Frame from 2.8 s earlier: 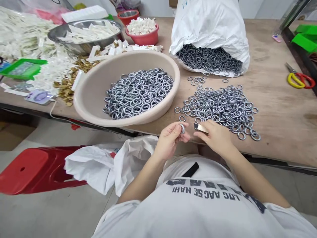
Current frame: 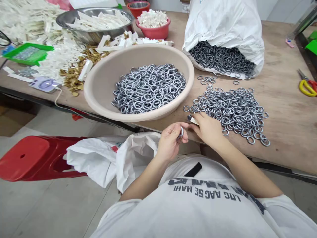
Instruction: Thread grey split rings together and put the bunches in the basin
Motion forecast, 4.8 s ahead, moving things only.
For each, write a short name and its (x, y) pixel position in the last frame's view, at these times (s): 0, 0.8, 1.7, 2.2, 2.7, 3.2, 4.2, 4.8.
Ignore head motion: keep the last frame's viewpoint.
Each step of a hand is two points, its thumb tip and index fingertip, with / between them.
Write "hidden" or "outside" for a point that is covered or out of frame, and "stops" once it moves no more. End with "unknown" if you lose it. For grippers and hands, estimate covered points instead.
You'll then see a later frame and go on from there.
small blade with white taped handle: (193, 120) (214, 134) (210, 142) (215, 122) (214, 121) (235, 133) (214, 140) (214, 120)
bunch of grey rings: (180, 132) (204, 133) (206, 138) (197, 147) (189, 137) (211, 133) (212, 134) (198, 134)
left hand: (180, 125)/(186, 127) (205, 131)/(203, 138) (206, 132)/(204, 141) (199, 138)/(196, 148) (192, 127)/(197, 128) (214, 131)/(211, 138) (213, 128)/(207, 138) (200, 126)/(202, 125)
right hand: (192, 124)/(194, 119) (205, 138)/(207, 126) (207, 146)/(214, 150) (208, 124)/(213, 130) (207, 122)/(206, 127) (224, 133)/(221, 129) (209, 144)/(217, 148) (215, 122)/(216, 123)

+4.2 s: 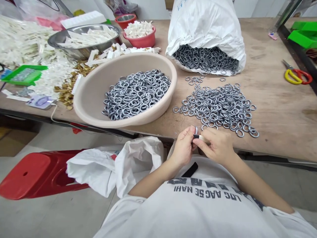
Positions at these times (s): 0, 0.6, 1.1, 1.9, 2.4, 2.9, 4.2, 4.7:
small blade with white taped handle: (199, 137) (202, 118) (209, 130) (206, 138) (204, 126) (209, 126) (196, 135) (176, 112)
bunch of grey rings: (196, 132) (184, 132) (194, 133) (202, 135) (187, 133) (201, 132) (190, 133) (176, 136)
left hand: (194, 125)/(193, 136) (184, 125)/(188, 123) (198, 126)/(198, 133) (199, 127)/(201, 139) (187, 123)/(190, 126) (202, 128)/(200, 133) (190, 128)/(190, 137) (175, 130)/(177, 134)
right hand: (194, 141)/(204, 144) (202, 119)/(204, 120) (201, 129)/(200, 132) (204, 142)/(212, 147) (206, 128)/(206, 127) (202, 125)/(201, 128) (193, 140)/(199, 142) (176, 115)/(176, 109)

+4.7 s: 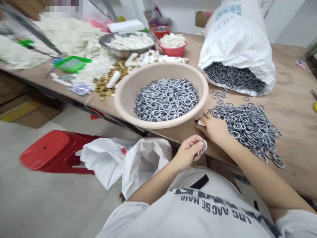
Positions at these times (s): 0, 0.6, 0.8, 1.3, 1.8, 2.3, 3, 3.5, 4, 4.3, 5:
small blade with white taped handle: (200, 122) (228, 147) (233, 151) (236, 153) (234, 150) (225, 149) (223, 130) (245, 147) (266, 158) (266, 160) (261, 158)
bunch of grey rings: (203, 147) (213, 145) (219, 146) (222, 156) (219, 156) (218, 150) (190, 116) hidden hidden hidden hidden
left hand: (204, 142)/(202, 146) (215, 139)/(212, 143) (225, 144)/(222, 142) (231, 150)/(230, 152) (228, 148)/(226, 150) (225, 140)/(220, 148) (201, 111)/(198, 117) (180, 102)/(177, 101) (209, 143)/(211, 138) (210, 142)/(212, 139) (210, 138)/(212, 135)
right hand: (201, 125)/(200, 120) (220, 146)/(219, 146) (223, 149)/(222, 147) (227, 153)/(225, 145) (223, 149)/(221, 143) (225, 154)/(227, 155) (217, 132)/(218, 134) (239, 147)/(241, 145) (257, 157)/(265, 154) (258, 158)/(266, 156) (256, 157)/(262, 155)

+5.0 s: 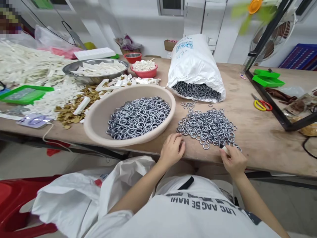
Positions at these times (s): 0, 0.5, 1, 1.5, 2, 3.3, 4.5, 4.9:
small blade with white taped handle: (225, 149) (223, 150) (223, 151) (214, 141) (203, 141) (199, 136) (197, 155) (201, 140)
bunch of grey rings: hidden hidden hidden (186, 133) (196, 145) (189, 147) (192, 151) (197, 163)
left hand: (184, 143)/(185, 140) (183, 142)/(184, 138) (179, 133)/(182, 128) (184, 135)/(186, 132) (196, 146)/(195, 144) (190, 144)/(193, 151) (191, 146)/(191, 155) (195, 154)/(194, 165)
right hand: (221, 150)/(225, 147) (220, 151)/(223, 148) (220, 152)/(223, 148) (210, 144)/(210, 140) (196, 142)/(203, 149) (196, 138)/(199, 136) (193, 158)/(200, 161) (198, 143)/(200, 148)

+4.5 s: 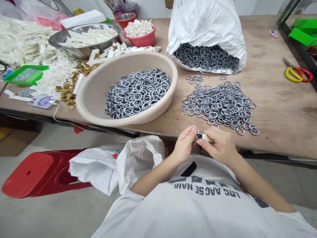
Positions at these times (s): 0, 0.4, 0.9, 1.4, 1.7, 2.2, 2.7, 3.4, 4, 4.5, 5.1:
small blade with white taped handle: (203, 137) (209, 121) (201, 117) (204, 124) (196, 135) (201, 114) (207, 119) (206, 128) (195, 135) (196, 113) (200, 128)
bunch of grey rings: (198, 132) (203, 146) (186, 132) (195, 133) (193, 132) (183, 132) (184, 136) (197, 131) (192, 132) (181, 135) (191, 134)
left hand: (196, 127)/(196, 137) (201, 137)/(199, 149) (186, 122)/(191, 125) (194, 127)/(194, 138) (191, 126)/(191, 137) (185, 125)/(190, 125) (189, 123)/(186, 129) (197, 126)/(197, 137) (192, 124)/(191, 134) (183, 126)/(187, 124) (190, 125)/(192, 136)
right hand: (198, 141)/(207, 144) (205, 123)/(208, 129) (193, 119)/(193, 121) (200, 128)/(200, 130) (194, 140)/(204, 144) (203, 116)/(206, 116) (208, 121)/(209, 117) (198, 130)/(198, 127) (192, 139)/(201, 142) (199, 115)/(200, 114) (194, 129)/(198, 127)

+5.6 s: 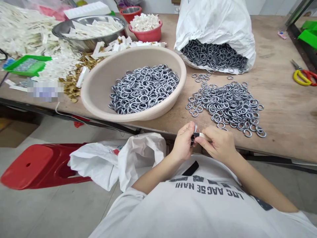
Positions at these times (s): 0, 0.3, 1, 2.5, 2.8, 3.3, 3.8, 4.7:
small blade with white taped handle: (199, 135) (204, 113) (210, 124) (201, 108) (207, 119) (213, 117) (207, 118) (210, 123)
bunch of grey rings: (195, 132) (193, 141) (200, 130) (187, 132) (195, 129) (197, 136) (199, 141) (199, 133)
left hand: (193, 121)/(195, 133) (195, 128)/(194, 141) (200, 123)/(200, 134) (189, 123)/(193, 121) (194, 121)/(197, 124) (198, 123)/(198, 135) (200, 128)/(199, 140) (199, 122)/(199, 130)
right hand: (196, 139)/(204, 142) (201, 118)/(205, 120) (202, 126)/(203, 128) (199, 112)/(202, 107) (196, 124)/(202, 125) (207, 121)/(209, 124) (205, 122)/(211, 130) (203, 121)/(205, 127)

